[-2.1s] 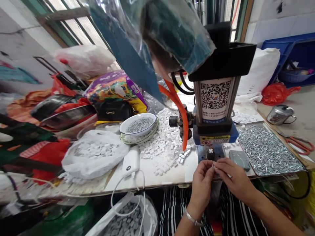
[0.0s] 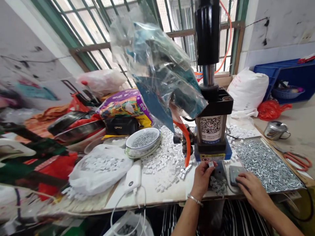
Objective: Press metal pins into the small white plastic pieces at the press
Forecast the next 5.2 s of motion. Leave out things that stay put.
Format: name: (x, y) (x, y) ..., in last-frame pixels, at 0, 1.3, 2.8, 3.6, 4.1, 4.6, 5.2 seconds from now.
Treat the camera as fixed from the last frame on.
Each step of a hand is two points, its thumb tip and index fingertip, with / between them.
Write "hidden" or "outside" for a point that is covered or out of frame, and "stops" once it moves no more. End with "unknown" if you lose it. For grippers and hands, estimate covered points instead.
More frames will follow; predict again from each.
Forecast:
metal pin: hidden hidden hidden (232, 185) (223, 183) (220, 182) (224, 184)
left hand: (214, 167)/(215, 165) (209, 168)/(210, 166) (217, 169)/(211, 170) (220, 183)/(223, 186) (221, 183)/(218, 183) (223, 185)/(219, 185) (195, 164)/(199, 163)
right hand: (239, 183)/(234, 180) (253, 175)/(253, 176) (246, 181)/(245, 180) (234, 184)/(233, 182) (224, 181)/(224, 182) (222, 183)/(221, 186) (226, 185)/(226, 189)

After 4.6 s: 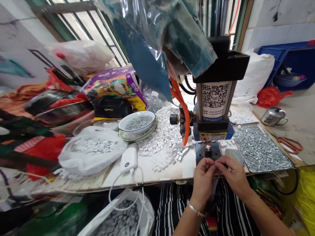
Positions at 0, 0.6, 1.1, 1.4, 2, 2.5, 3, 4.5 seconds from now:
small white plastic piece: hidden hidden (210, 164) (214, 166) (215, 158) (210, 146) (208, 147) (208, 149)
left hand: (218, 166)/(214, 166) (191, 147)/(194, 146) (210, 169)/(211, 160) (213, 169)/(209, 161) (209, 156)/(207, 153) (210, 149)/(209, 147) (211, 149)/(208, 147) (212, 150)/(211, 147)
right hand: (217, 163)/(216, 166) (222, 166)/(221, 169) (216, 164)/(215, 168) (218, 165)/(214, 166) (217, 161)/(214, 157) (213, 147)/(211, 145) (211, 148)/(208, 147) (234, 170)/(231, 163)

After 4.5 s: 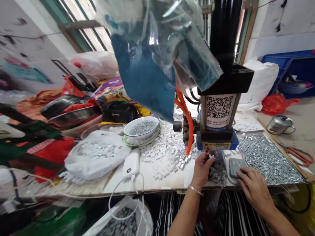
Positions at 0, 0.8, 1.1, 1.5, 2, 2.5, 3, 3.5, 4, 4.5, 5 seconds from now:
small white plastic piece: hidden hidden hidden hidden hidden hidden hidden (211, 174) (213, 178) (215, 161) (211, 156)
left hand: (216, 158)/(215, 155) (209, 153)/(208, 155) (217, 176)/(220, 175) (217, 174)/(220, 177) (217, 174)/(218, 177) (220, 175)/(220, 180) (194, 160)/(199, 158) (211, 177)/(211, 173) (216, 181)/(215, 177) (208, 161)/(206, 156) (213, 160)/(210, 152)
right hand: (239, 181)/(236, 173) (254, 168)/(254, 170) (259, 166)/(258, 166) (244, 170)/(243, 169) (225, 178)/(219, 178) (221, 179)/(218, 180) (222, 181)/(220, 182) (219, 178)/(216, 181) (220, 181)/(212, 178) (219, 164)/(216, 161) (214, 157)/(211, 156)

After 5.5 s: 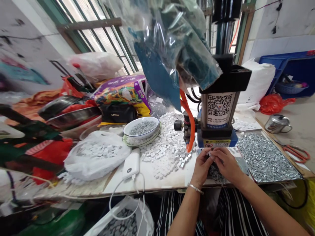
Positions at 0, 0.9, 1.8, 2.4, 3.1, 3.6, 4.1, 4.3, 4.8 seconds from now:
metal pin: hidden hidden hidden hidden (229, 175) (229, 175) (226, 170) (224, 171) (223, 171)
left hand: (214, 156)/(212, 150) (216, 155)/(214, 152) (216, 171)/(217, 171) (220, 178)/(225, 179) (219, 178)/(225, 180) (221, 177)/(226, 179) (220, 174)/(223, 177) (220, 175)/(222, 178) (222, 175)/(222, 176)
right hand: (216, 156)/(209, 153) (241, 175)/(237, 170) (257, 164)/(257, 167) (256, 163)/(256, 166) (231, 172)/(230, 175) (231, 171)/(231, 176) (228, 168)/(228, 173) (226, 169)/(225, 172) (223, 169)/(223, 173)

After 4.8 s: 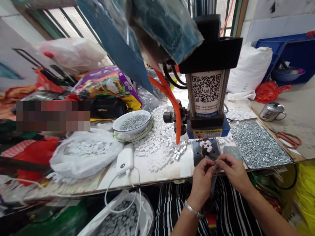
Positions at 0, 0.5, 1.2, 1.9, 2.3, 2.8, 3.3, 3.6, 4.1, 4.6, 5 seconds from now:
small white plastic piece: hidden hidden hidden (207, 164) (211, 169) (214, 164) (205, 145) stops
left hand: (216, 166)/(215, 167) (205, 160)/(205, 159) (189, 155)/(191, 152) (203, 167)/(206, 163) (213, 172)/(213, 170) (209, 161)/(209, 159) (205, 149)/(204, 144) (207, 148)/(203, 143) stops
right hand: (216, 160)/(216, 164) (217, 165)/(216, 169) (220, 168)/(220, 170) (216, 167)/(215, 171) (216, 168)/(212, 170) (216, 165)/(213, 161) (209, 145)/(206, 144) (207, 146)/(203, 147) (210, 148)/(203, 145) (224, 153)/(217, 150) (232, 164)/(226, 160)

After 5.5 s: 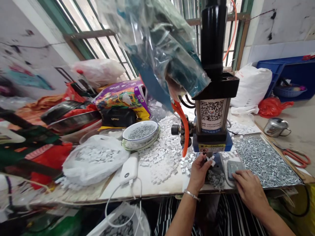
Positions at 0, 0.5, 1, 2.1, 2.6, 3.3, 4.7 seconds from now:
small white plastic piece: (209, 159) (212, 170) (209, 158) hidden hidden hidden hidden
left hand: (213, 161)/(211, 159) (210, 172)/(209, 170) (207, 161)/(205, 160) (214, 184)/(219, 186) (216, 177)/(216, 182) (215, 178)/(215, 184) (192, 168)/(195, 165)
right hand: (237, 181)/(231, 176) (254, 173)/(249, 168) (252, 169)/(250, 166) (250, 169)/(246, 169) (222, 176)/(220, 176) (219, 182)/(215, 183) (220, 185)/(217, 185)

